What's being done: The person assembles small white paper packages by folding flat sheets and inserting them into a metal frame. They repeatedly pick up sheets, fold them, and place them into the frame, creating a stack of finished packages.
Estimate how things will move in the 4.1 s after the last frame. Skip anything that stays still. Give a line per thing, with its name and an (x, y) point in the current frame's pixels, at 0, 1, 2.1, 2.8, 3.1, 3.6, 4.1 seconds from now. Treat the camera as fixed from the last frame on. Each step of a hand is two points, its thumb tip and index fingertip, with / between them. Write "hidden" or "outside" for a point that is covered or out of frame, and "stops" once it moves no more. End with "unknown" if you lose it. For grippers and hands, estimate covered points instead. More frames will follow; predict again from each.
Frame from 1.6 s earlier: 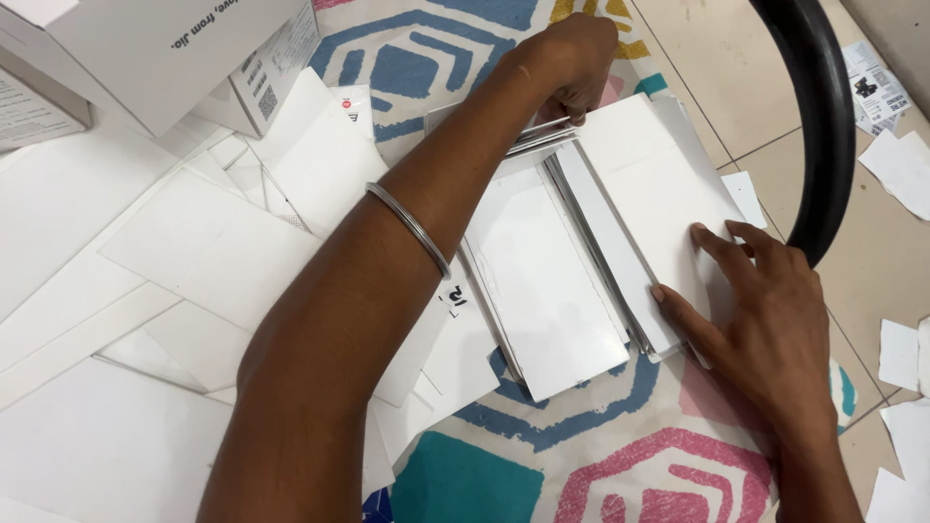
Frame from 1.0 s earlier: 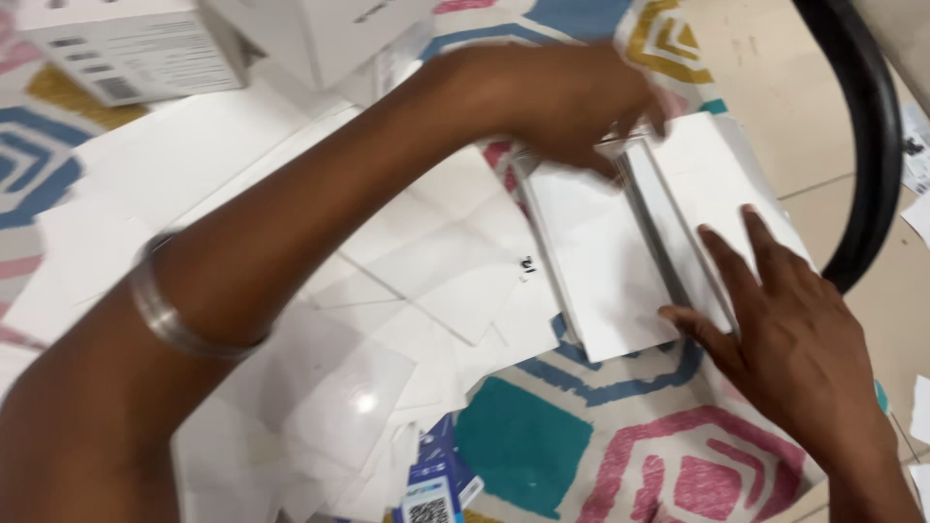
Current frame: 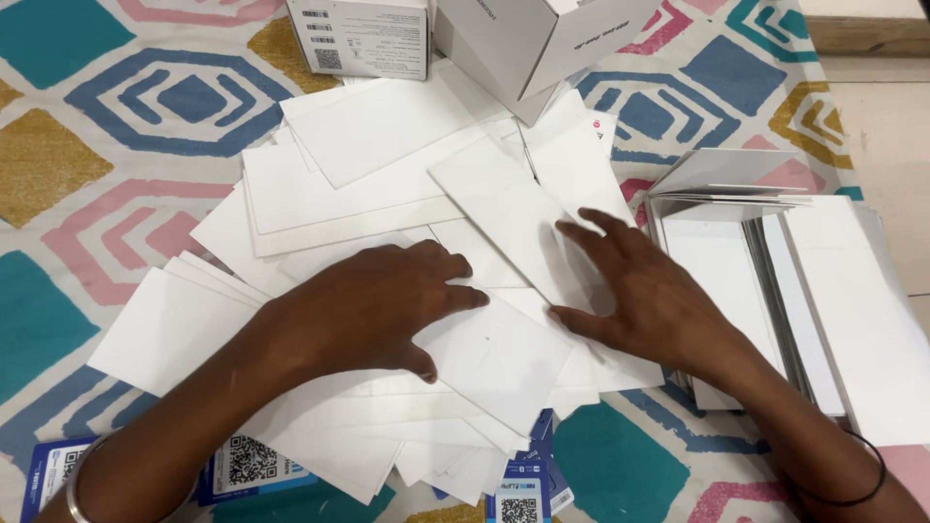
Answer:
bunch of long white cards: (516, 225) (572, 244) (576, 281) (517, 264) (524, 274) (524, 252) (550, 313)
left hand: (423, 381)/(484, 300) (491, 246)/(485, 264) (542, 330)/(582, 232) (478, 250)/(418, 31) (493, 247)/(502, 91) (459, 172)/(458, 96) (395, 149)/(549, 146)
right hand: (556, 317)/(567, 221) (619, 301)/(608, 224) (556, 351)/(581, 233) (555, 422)/(550, 245) (556, 430)/(541, 257) (573, 413)/(568, 248) (573, 474)/(614, 342)

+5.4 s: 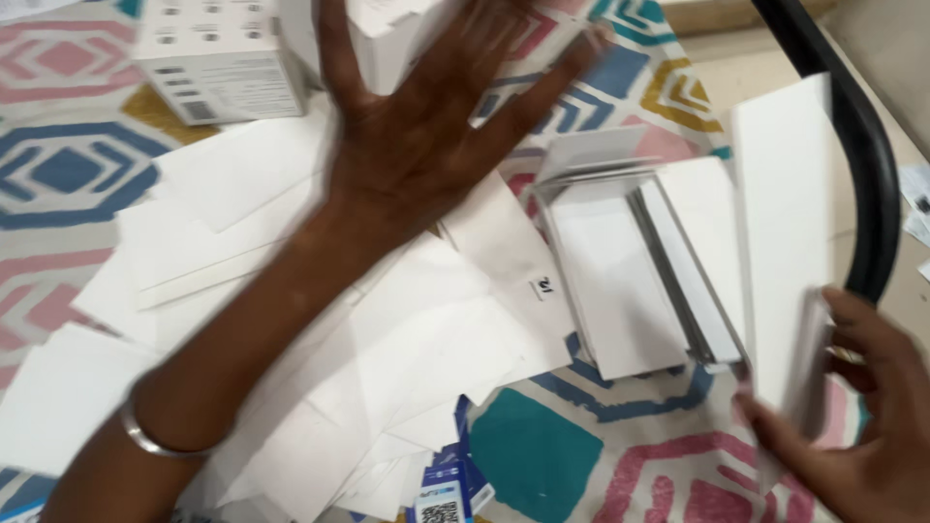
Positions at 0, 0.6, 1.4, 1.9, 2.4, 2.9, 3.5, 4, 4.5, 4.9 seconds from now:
bunch of long white cards: (785, 254) (724, 243) (710, 244) (713, 244) (727, 267) stops
bunch of long white cards: hidden hidden hidden hidden hidden (313, 428) (365, 367) (364, 368) (350, 364) (340, 281)
left hand: (575, 153)/(575, 40) (691, 78)/(689, 78) (654, 155)/(663, 142) (681, 133)/(687, 130) (584, 150)/(654, 230) (319, 325)/(347, 301) (321, 477)/(336, 307) (277, 483)/(349, 296) (261, 435)/(310, 268) (211, 278)/(94, 137)
right hand: (730, 397)/(822, 297) (720, 313)/(780, 247) (700, 306)/(759, 248) (700, 299)/(747, 251) (579, 379)/(592, 305) (397, 425)/(344, 368) (422, 372)/(420, 268) (440, 396)/(413, 290) (450, 403)/(408, 281) (479, 363)/(415, 310)

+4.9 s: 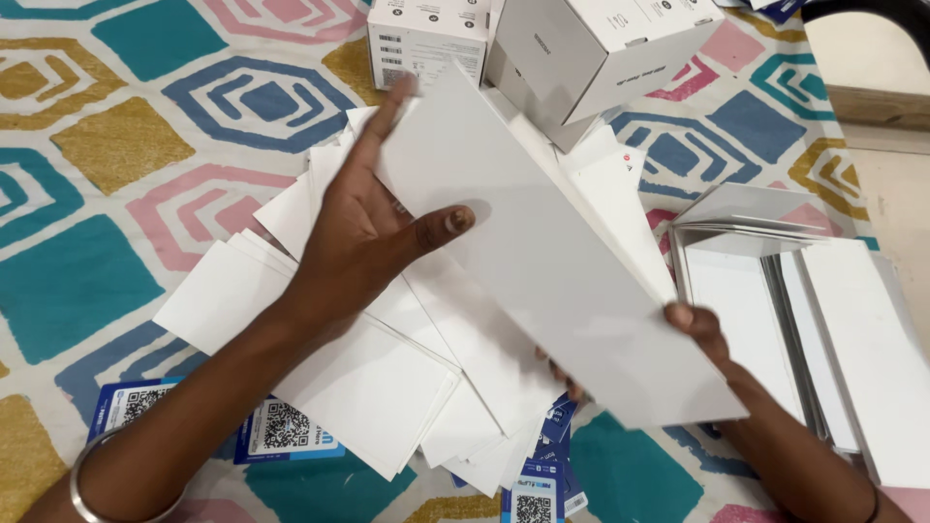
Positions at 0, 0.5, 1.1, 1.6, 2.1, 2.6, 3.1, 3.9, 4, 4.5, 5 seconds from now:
bunch of long white cards: (545, 254) (537, 225) (518, 254) (533, 254) (525, 276) (518, 280) (658, 290) (866, 325) (859, 324) stops
left hand: (464, 220)/(400, 81) (407, 178)/(382, 81) (459, 229)/(455, 127) (507, 313)/(501, 144) (507, 324)/(516, 179) (497, 319)/(507, 210) (656, 242)/(623, 183) (847, 194)/(851, 189) (836, 200)/(846, 197) (814, 212)/(837, 207) (814, 215)/(832, 209)
right hand: (641, 365)/(559, 302) (732, 300)/(614, 249) (561, 360)/(576, 256) (544, 382)/(575, 257) (547, 412)/(553, 272) (548, 423)/(544, 282) (708, 470)/(718, 334) (865, 387)/outside (861, 383)/outside (852, 381)/outside (854, 369)/(920, 340)

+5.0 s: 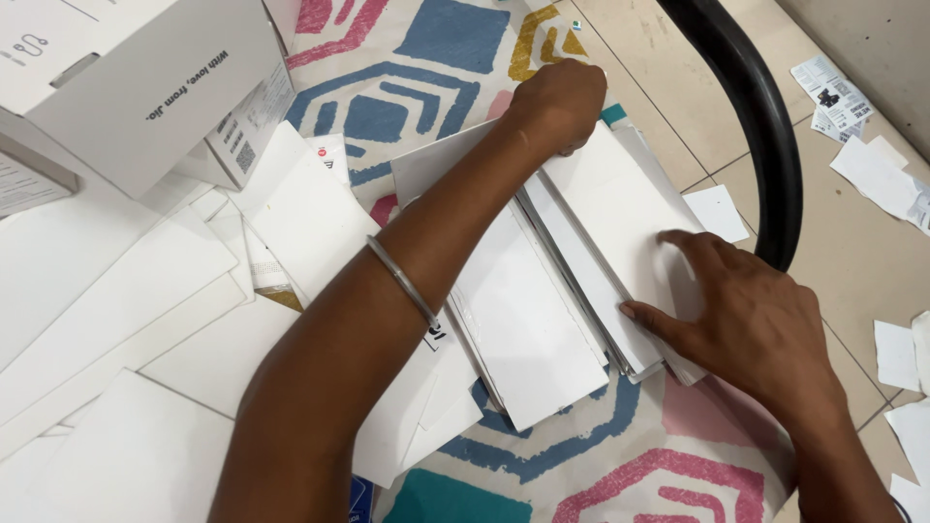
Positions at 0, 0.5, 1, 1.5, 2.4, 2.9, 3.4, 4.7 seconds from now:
bunch of long white cards: (628, 232) (623, 236) (649, 291) stops
bunch of long white cards: hidden hidden (365, 428) (221, 419) (276, 412) (149, 443) (132, 446) outside
left hand: (554, 134)/(567, 119) (565, 136)/(578, 117) (247, 487)/(268, 392) outside/(191, 510) outside outside/(41, 455) outside/(43, 434) outside
right hand: (625, 312)/(673, 244) (624, 322)/(676, 242) (429, 492)/(413, 357) outside/(206, 453) (364, 515)/(277, 345) outside/(172, 384) outside/(191, 412) outside/(166, 458)

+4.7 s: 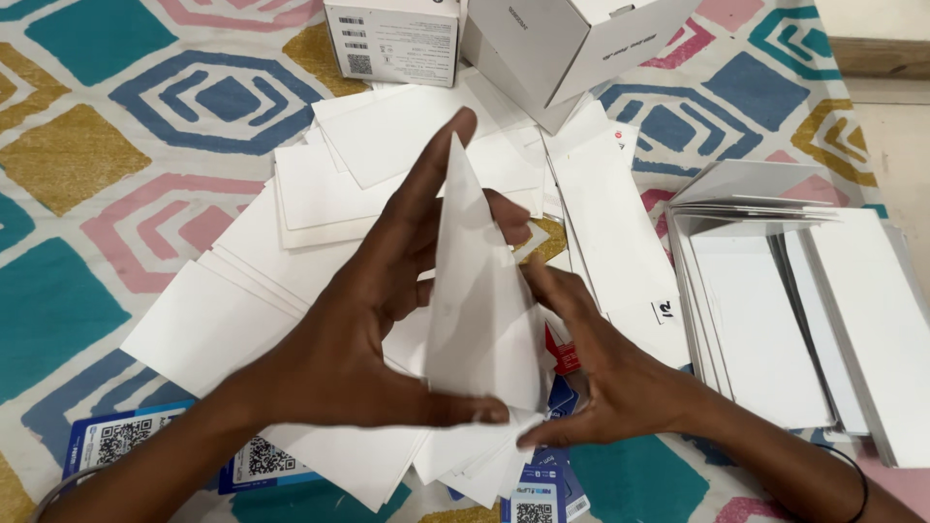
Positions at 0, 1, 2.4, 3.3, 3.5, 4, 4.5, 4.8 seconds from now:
bunch of long white cards: (482, 298) (545, 251) outside outside outside outside (855, 338) (855, 338)
left hand: (492, 414)/(436, 129) (545, 398)/(519, 167) (869, 274)/(799, 291) (891, 277)/(820, 285) (894, 282)/(825, 281) (898, 340)/(812, 285) (485, 379)/(501, 262) (317, 449)/(431, 298)
right hand: (527, 446)/(537, 260) (512, 421)/(524, 252) (877, 402)/outside (865, 396)/outside (862, 395)/outside (851, 426)/(926, 335) (618, 423)/(596, 314) (489, 406)/(472, 311)

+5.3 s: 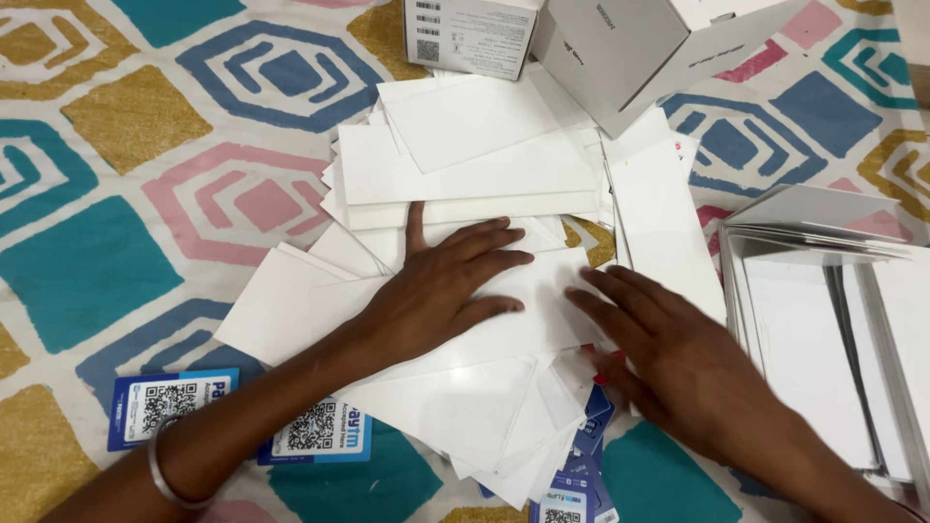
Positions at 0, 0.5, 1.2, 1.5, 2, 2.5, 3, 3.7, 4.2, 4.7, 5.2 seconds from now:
bunch of long white cards: (468, 186) (477, 205) (509, 206) (498, 222) (528, 235) (541, 273) (546, 316) (603, 223) (578, 211) (687, 381) outside
long glossy white card: (501, 320) (526, 342) (504, 333) (502, 335) (488, 417) (488, 417) (488, 417) (488, 417) (488, 417) (488, 417) hidden
left hand: (516, 316)/(523, 261) (497, 443)/(526, 282) (483, 284)/(472, 217) (449, 293)/(465, 247) (509, 330)/(507, 286) (506, 344)/(507, 235) (483, 392)/(560, 264) (676, 342)/(794, 170) (679, 312)/(676, 188) (843, 415)/(795, 306) outside/(897, 308)
right hand: (593, 374)/(572, 290) (565, 402)/(568, 286) (623, 384)/(606, 279) (626, 362)/(611, 276) (621, 322)/(615, 239) (617, 363)/(605, 246) (633, 391)/(587, 253) (592, 379)/(606, 226) (633, 405)/(667, 216) outside/(822, 420) outside

